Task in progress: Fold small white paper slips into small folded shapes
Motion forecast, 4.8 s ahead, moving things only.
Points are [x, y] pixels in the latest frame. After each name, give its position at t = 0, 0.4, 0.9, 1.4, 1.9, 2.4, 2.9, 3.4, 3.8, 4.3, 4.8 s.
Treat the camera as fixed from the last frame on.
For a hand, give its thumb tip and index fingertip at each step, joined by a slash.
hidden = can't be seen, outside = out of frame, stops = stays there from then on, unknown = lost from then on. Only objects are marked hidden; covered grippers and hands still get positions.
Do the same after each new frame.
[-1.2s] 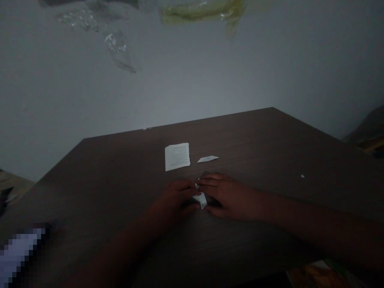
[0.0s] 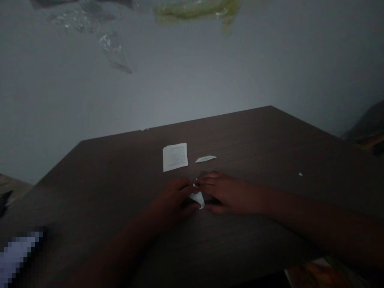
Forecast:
left hand: [194, 205]/[199, 195] [195, 209]/[201, 194] [196, 202]/[198, 206] [196, 204]/[200, 212] [194, 203]/[203, 207] [196, 205]/[204, 208] [198, 209]/[208, 205] [202, 214]/[212, 202] [200, 215]/[211, 204] [200, 214]/[208, 209] [200, 215]/[209, 207]
right hand: [204, 208]/[191, 199] [204, 206]/[192, 200] [202, 205]/[193, 197] [201, 209]/[199, 212] [203, 201]/[205, 206] [204, 195]/[205, 199] [204, 187]/[205, 191] [204, 189]/[205, 193] [204, 185]/[205, 190] [203, 186]/[204, 190] [204, 189]/[205, 190]

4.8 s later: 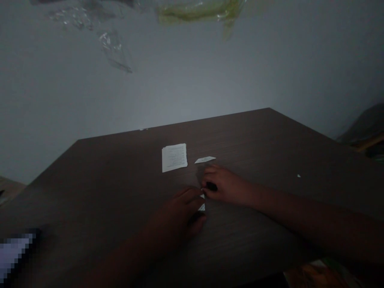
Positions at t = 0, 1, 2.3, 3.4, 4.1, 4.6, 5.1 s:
small folded white paper slip: [202, 202] [203, 202] [202, 200] [194, 191] [194, 191] [192, 190] [192, 189]
left hand: [199, 216]/[208, 208] [197, 213]/[207, 207] [196, 213]/[206, 209] [184, 194]/[187, 196] [186, 193]/[189, 195] [187, 193]/[189, 190] [188, 194]/[189, 186]
right hand: [204, 190]/[204, 191] [205, 192]/[203, 192] [205, 188]/[204, 189] [203, 192]/[199, 196] [203, 192]/[196, 194] [200, 195]/[192, 196] [201, 196]/[189, 197]

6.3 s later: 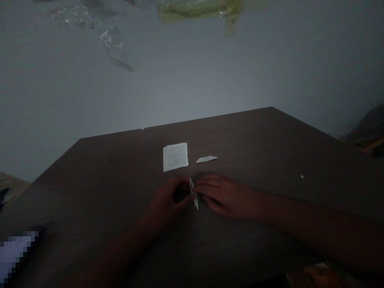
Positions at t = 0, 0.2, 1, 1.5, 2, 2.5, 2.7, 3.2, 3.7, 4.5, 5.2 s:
left hand: [190, 196]/[191, 185] [192, 197]/[193, 186] [194, 202]/[198, 190] [195, 199]/[196, 188] [192, 195]/[198, 190] [187, 201]/[199, 195] [186, 203]/[200, 201] [187, 206]/[201, 207] [192, 207]/[202, 208] [191, 200]/[197, 202] [189, 199]/[196, 198]
right hand: [204, 198]/[190, 196] [202, 200]/[192, 196] [192, 211]/[194, 197] [197, 197]/[198, 195] [200, 192]/[198, 193] [202, 192]/[199, 196] [203, 194]/[199, 199] [204, 199]/[198, 203] [203, 203]/[202, 205] [201, 204]/[198, 195] [203, 201]/[195, 193]

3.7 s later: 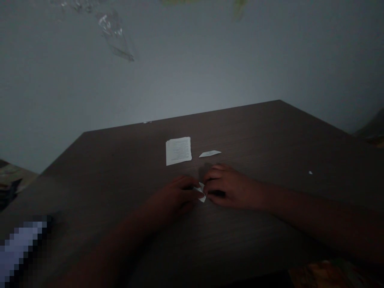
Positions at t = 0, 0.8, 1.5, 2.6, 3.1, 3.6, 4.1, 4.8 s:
left hand: [195, 200]/[204, 201] [194, 193]/[200, 196] [192, 192]/[199, 192] [193, 193]/[202, 190] [194, 192]/[196, 189] [190, 184]/[193, 186] [189, 181]/[194, 180] [189, 195]/[197, 189]
right hand: [206, 197]/[205, 199] [204, 198]/[201, 188] [206, 195]/[198, 187] [205, 194]/[202, 186] [205, 194]/[204, 187] [204, 186]/[205, 188] [199, 195]/[199, 194] [204, 193]/[200, 196]

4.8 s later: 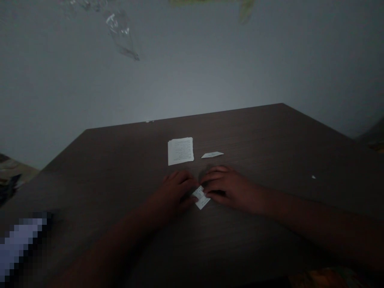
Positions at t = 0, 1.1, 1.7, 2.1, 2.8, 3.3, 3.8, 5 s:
left hand: [190, 196]/[198, 190] [198, 200]/[200, 204] [192, 194]/[192, 197] [192, 194]/[192, 197] [192, 190]/[193, 197] [194, 193]/[198, 187] [196, 195]/[200, 188] [195, 194]/[195, 192]
right hand: [205, 195]/[201, 197] [204, 202]/[205, 203] [205, 192]/[206, 197] [205, 189]/[210, 194] [207, 194]/[199, 195] [208, 198]/[197, 196] [205, 193]/[203, 198] [207, 194]/[198, 199]

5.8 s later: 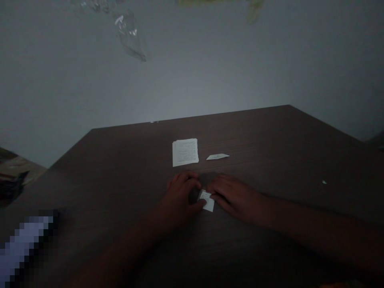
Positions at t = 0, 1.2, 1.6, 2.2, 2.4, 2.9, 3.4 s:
small folded white paper slip: [207, 201] [208, 190] [207, 187] [209, 189] stops
left hand: [199, 202]/[200, 193] [202, 190]/[199, 194] [200, 186]/[196, 191] [204, 189]/[193, 194] stops
right hand: [211, 196]/[204, 198] [209, 188]/[212, 192] [209, 188]/[214, 191] [209, 188]/[218, 189] [210, 189]/[219, 189] stops

